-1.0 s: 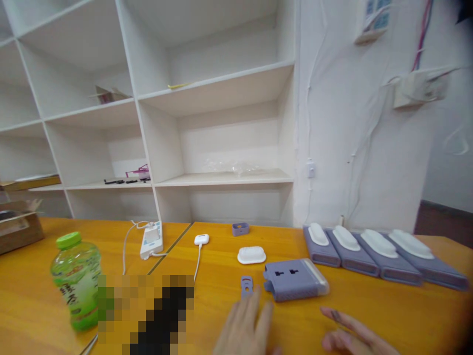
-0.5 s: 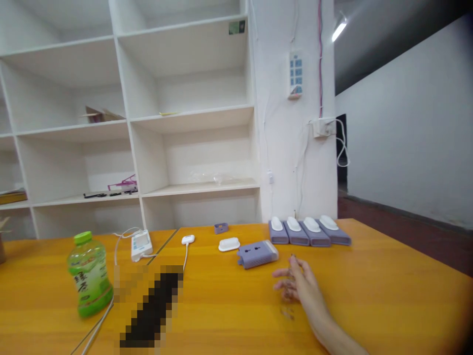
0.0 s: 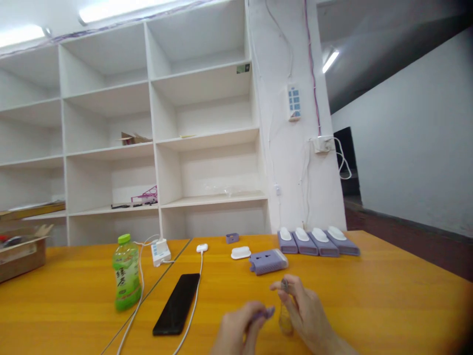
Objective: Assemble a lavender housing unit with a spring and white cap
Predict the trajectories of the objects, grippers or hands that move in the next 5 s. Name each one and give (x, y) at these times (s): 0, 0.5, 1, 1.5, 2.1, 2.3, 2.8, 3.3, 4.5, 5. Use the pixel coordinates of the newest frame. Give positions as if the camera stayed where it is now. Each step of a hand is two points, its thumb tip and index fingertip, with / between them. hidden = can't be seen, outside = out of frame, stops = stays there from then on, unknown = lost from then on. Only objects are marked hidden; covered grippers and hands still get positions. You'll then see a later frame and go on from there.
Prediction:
small flat lavender plate: (251, 281) (258, 282) (266, 284) (268, 284) (268, 284) (269, 286) stops
long metal spring: (285, 305) (281, 287) (296, 290) (294, 294) (299, 317) (300, 315) (300, 309) (300, 304) (297, 306) (296, 306)
right hand: (280, 288)/(280, 283) (274, 300)/(277, 303) (274, 293)/(274, 288) (274, 293)/(275, 293) (274, 299)/(270, 290) (274, 299)/(270, 291) (273, 297)/(273, 293) (272, 295)/(276, 293) (274, 300)/(270, 290) (277, 300)/(268, 289)

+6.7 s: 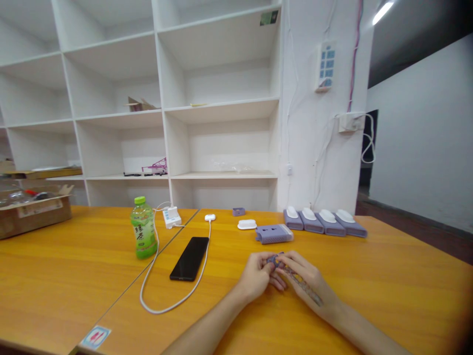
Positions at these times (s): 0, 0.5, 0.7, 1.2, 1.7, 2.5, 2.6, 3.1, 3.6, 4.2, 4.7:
small flat lavender plate: (273, 260) (274, 258) (274, 256) (275, 257) (275, 263) (274, 250) (275, 251) (276, 261) stops
long metal spring: (302, 282) (301, 270) (292, 273) (301, 273) (304, 286) (310, 272) (310, 272) (310, 276) (308, 278) (308, 287) (313, 286)
left hand: (283, 263)/(287, 263) (282, 259)/(284, 259) (281, 260)/(283, 260) (280, 259)/(281, 257) (278, 256)/(270, 258) (280, 258)/(276, 258) (280, 256)/(281, 255) (283, 261)/(288, 260) (282, 262)/(286, 259) (278, 263)/(280, 257) (279, 263)/(280, 258)
right hand: (286, 273)/(274, 261) (283, 267)/(277, 256) (286, 267)/(277, 255) (285, 269)/(277, 258) (289, 271)/(275, 259) (283, 262)/(278, 252) (285, 265)/(277, 253) (287, 270)/(275, 256) (284, 271)/(273, 256) (285, 269)/(275, 254) (288, 269)/(278, 255)

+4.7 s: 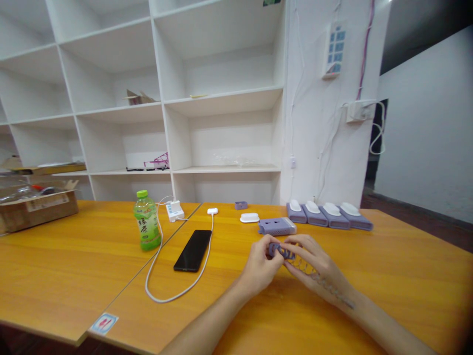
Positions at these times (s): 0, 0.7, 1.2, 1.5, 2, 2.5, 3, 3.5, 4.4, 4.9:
long metal spring: (318, 278) (324, 284) (322, 270) (323, 264) (320, 257) (323, 259) (325, 261) (325, 260) (328, 268) (329, 278)
left hand: (282, 256)/(284, 250) (284, 256)/(282, 253) (289, 255)/(291, 251) (289, 254)/(293, 250) (290, 252)/(291, 253) (290, 251)/(291, 253) (290, 251)/(292, 252) (291, 251)/(292, 254) (286, 249)/(292, 244) (290, 251)/(296, 250)

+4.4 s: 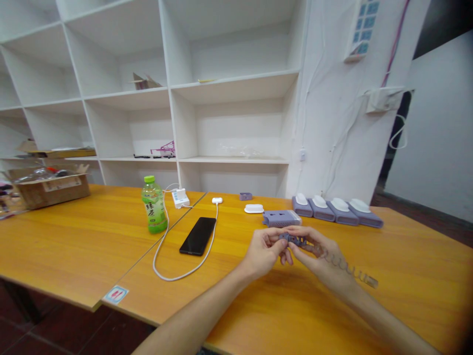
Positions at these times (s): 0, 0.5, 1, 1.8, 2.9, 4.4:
small flat lavender plate: (290, 239) (291, 241) (291, 240) (279, 252) (283, 248) (285, 246)
long metal spring: (336, 260) (336, 271) (336, 268) (295, 238) (284, 236) (291, 228)
left hand: (293, 240)/(299, 235) (297, 242)/(302, 241) (296, 242)/(301, 237) (272, 244)/(273, 241) (283, 254)/(279, 260) (247, 206)/(249, 199)
right hand: (291, 245)/(290, 235) (290, 245)/(292, 240) (293, 247)/(292, 237) (288, 247)/(284, 241) (286, 249)/(288, 253) (295, 235)/(288, 227)

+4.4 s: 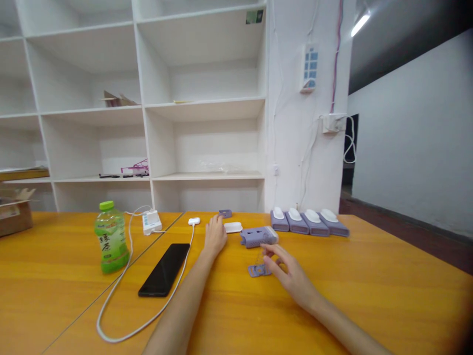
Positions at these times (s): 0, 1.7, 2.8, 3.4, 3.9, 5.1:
small flat lavender plate: (259, 270) hidden (266, 327) (266, 335) (264, 334) (265, 330)
long metal spring: (264, 248) hidden (256, 289) (256, 295) stops
lavender end cap: (225, 213) (232, 248) (244, 247) (247, 252) stops
left hand: (223, 225)/(226, 218) (235, 243)/(227, 233) (242, 242)/(239, 243) (243, 243)/(236, 253) (239, 244)/(238, 256) (238, 247)/(242, 256)
right hand: (267, 257)/(262, 248) (260, 271)/(252, 255) (248, 279)/(244, 281) (248, 281)/(246, 286) (249, 280)/(246, 285) (249, 281)/(243, 276)

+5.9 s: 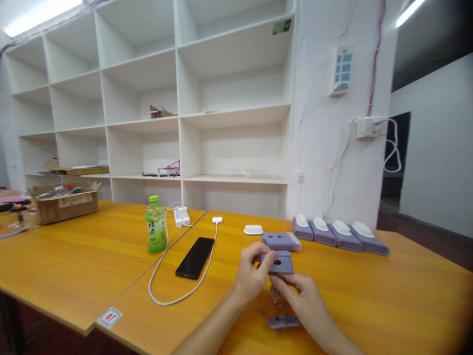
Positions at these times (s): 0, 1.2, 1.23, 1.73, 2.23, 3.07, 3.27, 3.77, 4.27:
small flat lavender plate: (285, 321) (268, 256) (268, 257) (273, 255) hidden hidden hidden hidden hidden
long metal spring: (279, 299) (253, 254) (254, 255) (259, 254) (261, 261) hidden hidden hidden hidden
lavender end cap: (278, 262) hidden hidden hidden hidden hidden (250, 265) (253, 270) (255, 274)
lavender housing body: (282, 241) (278, 244) (280, 245) (291, 260) (282, 264) (268, 272) (266, 274) (271, 280) (270, 277)
left hand: (273, 252)/(273, 262) (242, 258)/(243, 253) (242, 258)/(244, 253) (247, 258)/(250, 257) (254, 264)/(258, 259) (258, 270)/(256, 259) (257, 282)/(256, 259) (261, 290)/(261, 264) (264, 290)/(264, 264)
right hand: (273, 277)/(271, 291) (275, 252)/(273, 236) (278, 255)/(276, 237) (288, 270)/(283, 247) (279, 276)/(272, 251) (258, 263)/(265, 263) (256, 265)/(262, 263) (261, 262)/(263, 267) (261, 256)/(261, 264)

